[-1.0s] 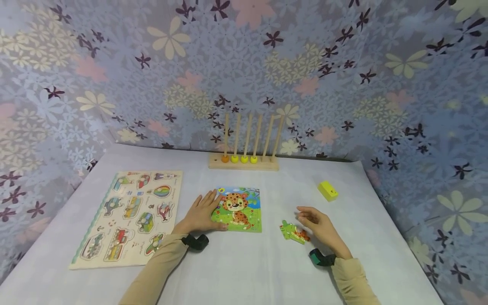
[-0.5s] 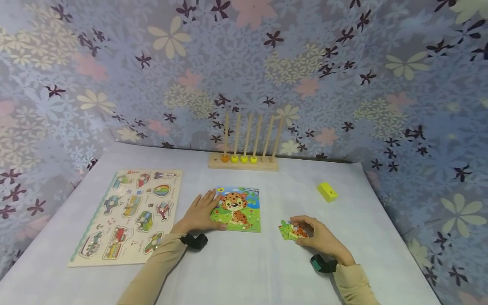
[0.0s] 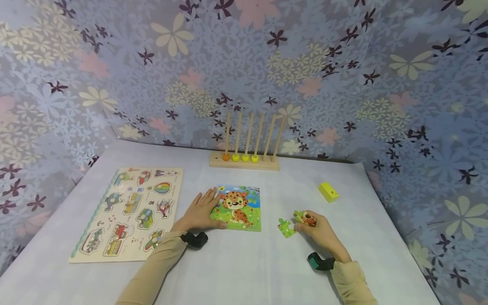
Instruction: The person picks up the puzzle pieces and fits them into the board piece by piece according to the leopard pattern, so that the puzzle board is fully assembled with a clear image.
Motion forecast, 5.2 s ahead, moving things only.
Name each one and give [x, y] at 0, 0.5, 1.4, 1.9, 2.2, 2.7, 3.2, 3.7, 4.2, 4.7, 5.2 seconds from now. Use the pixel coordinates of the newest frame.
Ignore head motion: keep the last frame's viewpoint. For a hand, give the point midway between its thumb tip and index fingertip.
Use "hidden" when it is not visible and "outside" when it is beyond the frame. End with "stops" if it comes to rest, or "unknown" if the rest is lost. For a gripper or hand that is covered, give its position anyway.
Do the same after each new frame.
orange leopard body puzzle piece: [305, 219] [300, 212] [241, 209] [237, 217] stops
right hand: [302, 218] [308, 212] [254, 206] [245, 210] [244, 212] [245, 212] [245, 214] [245, 215] [253, 204] [294, 212] [292, 218]

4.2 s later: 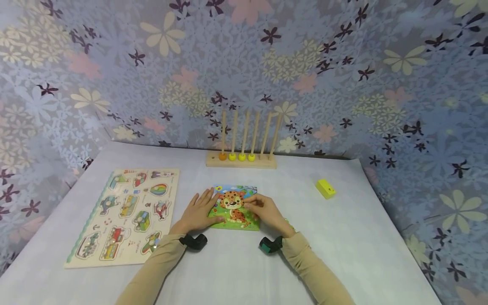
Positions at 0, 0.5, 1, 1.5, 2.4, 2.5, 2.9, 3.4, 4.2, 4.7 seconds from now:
green grass puzzle piece: [285, 226] [285, 226] [283, 225] [275, 228] [270, 226] [270, 224] [268, 211] [223, 208] [219, 213] [219, 215]
right hand: [251, 203] [292, 210] [290, 216] [282, 219] [278, 224] [278, 224] [276, 206] [237, 202] [231, 210] [231, 211]

